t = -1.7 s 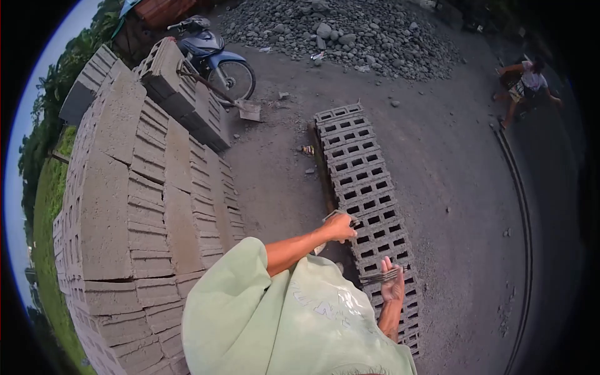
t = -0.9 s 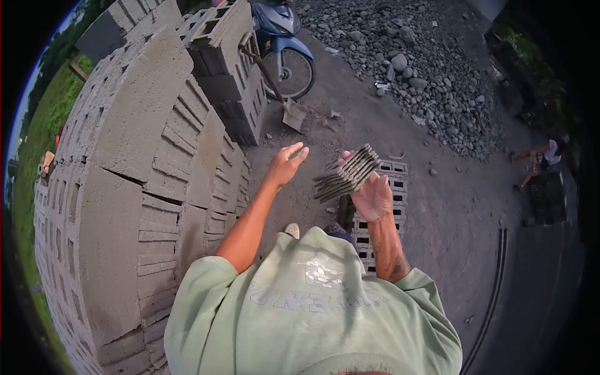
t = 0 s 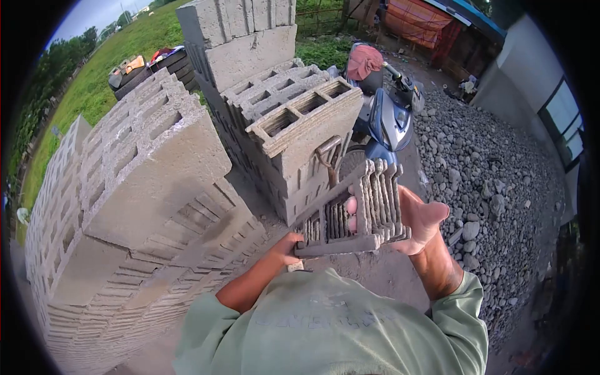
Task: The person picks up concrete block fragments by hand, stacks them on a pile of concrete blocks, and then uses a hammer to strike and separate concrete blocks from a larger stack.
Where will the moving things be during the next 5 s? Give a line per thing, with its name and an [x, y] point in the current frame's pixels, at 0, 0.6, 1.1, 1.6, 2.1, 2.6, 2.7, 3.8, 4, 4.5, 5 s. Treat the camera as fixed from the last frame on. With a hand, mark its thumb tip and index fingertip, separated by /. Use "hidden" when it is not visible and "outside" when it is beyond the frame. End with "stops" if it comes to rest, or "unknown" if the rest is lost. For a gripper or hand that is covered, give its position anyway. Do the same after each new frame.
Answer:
bundle of ladder-shaped grey frames: [347, 216] [340, 192] [301, 86] [300, 99] [306, 96] [307, 93] [307, 91] [286, 145] stops
left hand: [303, 233]/[317, 231] [292, 223]/[289, 223] [263, 102]/[251, 114] [295, 134]/[284, 103] [294, 132]/[286, 111] [299, 129]/[288, 111] [301, 129]/[288, 110] [212, 352]/[179, 352] outside outside outside
right hand: [440, 213]/[358, 188] [392, 157]/[382, 159] [348, 54]/[347, 63] [351, 83]/[343, 69] [354, 93]/[337, 74] [355, 93]/[345, 78] [357, 94]/[346, 79] [203, 307]/[205, 325] [185, 372]/outside [159, 349]/[164, 351] [122, 373]/[126, 373]

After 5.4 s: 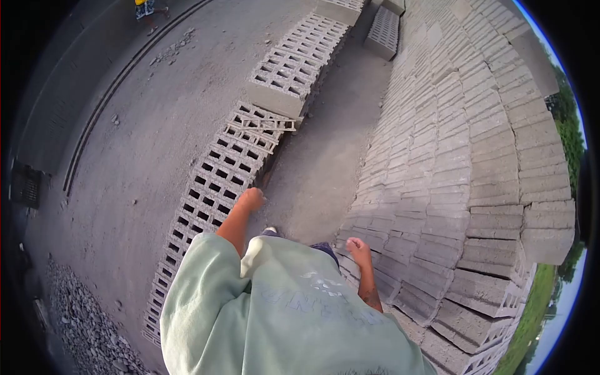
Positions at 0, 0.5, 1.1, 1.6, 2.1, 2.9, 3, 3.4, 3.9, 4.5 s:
ladder-shaped grey frame: [270, 124] [270, 124] [270, 124] [273, 102] [330, 95] [300, 158] [299, 165] [295, 157] [178, 227] [227, 172]
ladder-shaped grey frame: [253, 135] [253, 135] [253, 135] [250, 131] [265, 113] [267, 181] [248, 219] outside [161, 284] [229, 359]
left hand: [264, 200]/[260, 197] [277, 157]/[275, 158] [277, 145]/[273, 142] [280, 134]/[276, 132] [273, 103]/[268, 113] [254, 178]/[258, 186] [231, 227]/[233, 234] [181, 364]/[183, 368] [188, 269]/[190, 271] [227, 352]/[232, 352]
right hand: [348, 241]/[347, 240] [347, 161]/[348, 163] [291, 120]/[298, 124] [283, 101]/[284, 102] [328, 99]/[331, 104] [299, 136]/[304, 140] [302, 136]/[308, 142] [275, 137]/[285, 140] [164, 203]/[170, 200] [203, 172]/[210, 176]

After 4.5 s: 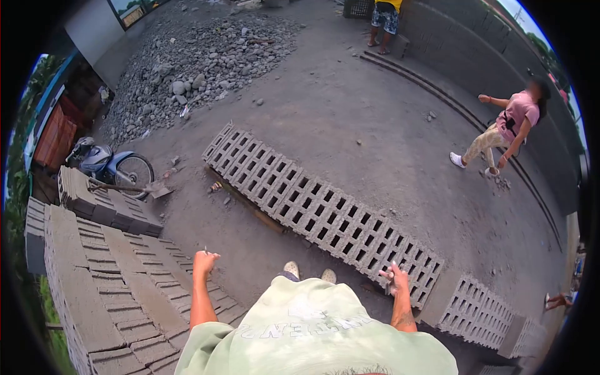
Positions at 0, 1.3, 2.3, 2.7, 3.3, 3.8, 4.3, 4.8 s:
ladder-shaped grey frame: [389, 279] [98, 173] [78, 166] [55, 177] [57, 181] [58, 182] [54, 175] hidden
ladder-shaped grey frame: [206, 251] [93, 178] [76, 166] [54, 176] [56, 181] [57, 182] [54, 175] hidden
left hand: [214, 252]/[213, 256] [117, 201]/[125, 199] [80, 184]/[83, 188] [53, 189]/[56, 195] [64, 187]/[61, 190] [67, 186]/[63, 190] [65, 175]/[54, 183] [70, 188]/[66, 200]
right hand: [394, 262]/[389, 266] [77, 154]/[74, 170] [75, 147]/[78, 148] [51, 169]/[52, 169] [64, 167]/[59, 173] [64, 167]/[61, 172] [60, 164]/[55, 166] [107, 229]/[118, 234]

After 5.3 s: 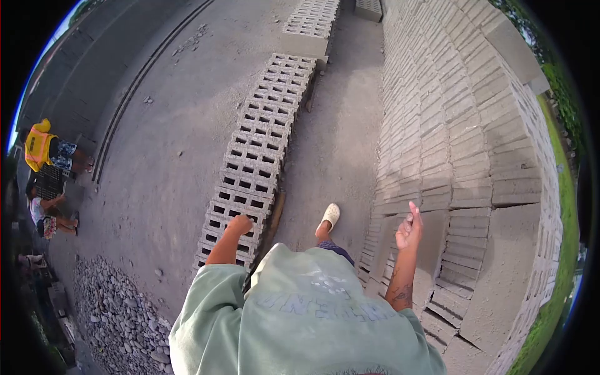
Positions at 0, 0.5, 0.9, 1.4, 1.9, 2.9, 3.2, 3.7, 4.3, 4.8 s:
left hand: [252, 223]/[246, 222] [294, 155]/[292, 155] [285, 117]/[282, 118] [315, 63]/[313, 65] [330, 45]/[327, 48] [326, 36]/[330, 43] [341, 41]/[344, 47] [341, 54]/[340, 57] [347, 74]/[344, 78] [344, 47]/[341, 50]
right hand: [418, 209]/[411, 202] [409, 96]/[405, 105] [392, 134]/[391, 138] [393, 125]/[390, 126] [395, 54]/[395, 55] [347, 10]/[348, 14] [335, 9]/[339, 14] [347, 24]/[350, 28] [352, 30]/[353, 33] [352, 27]/[352, 28]

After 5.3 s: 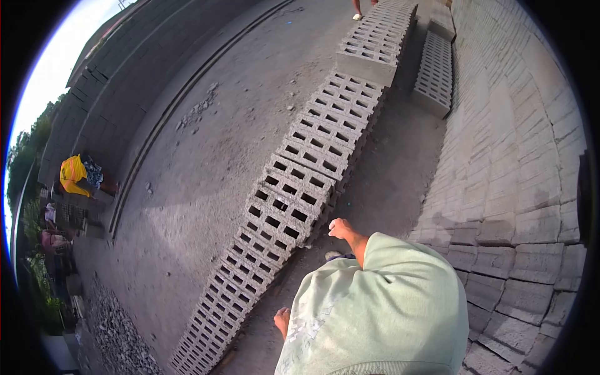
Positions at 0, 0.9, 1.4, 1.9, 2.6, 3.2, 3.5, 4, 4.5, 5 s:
left hand: [287, 310]/[284, 308] [267, 329]/[266, 326] [275, 374]/[282, 373] outside outside outside outside outside outside outside
right hand: [330, 234]/[331, 228] [334, 269]/[338, 266] [302, 229]/[308, 227] [215, 359]/[214, 354] [252, 360]/[256, 358] outside/[173, 374] outside outside outside outside

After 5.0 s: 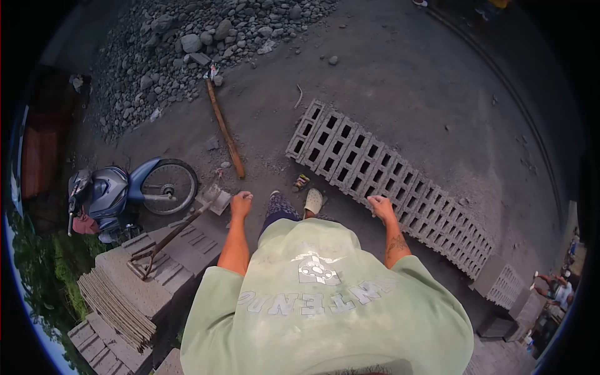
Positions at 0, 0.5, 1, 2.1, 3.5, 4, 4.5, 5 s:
ladder-shaped grey frame: [305, 129] [305, 129] [308, 120] [497, 263] [484, 276] [507, 287] [502, 292] [502, 292]
left hand: [250, 195]/[249, 193] [293, 134]/[288, 132] [287, 132]/[287, 128] [489, 313]/[494, 302] [492, 296]/[491, 294] [518, 307]/[518, 303] [501, 322]/[501, 318] [485, 314]/[480, 316]
right hand: [369, 198]/[369, 200] [344, 277]/[342, 280] [314, 291]/[310, 292] [365, 323]/[363, 320] [465, 351]/[461, 349] [452, 342]/[451, 340] [487, 344]/[486, 342] [490, 324]/[489, 323]

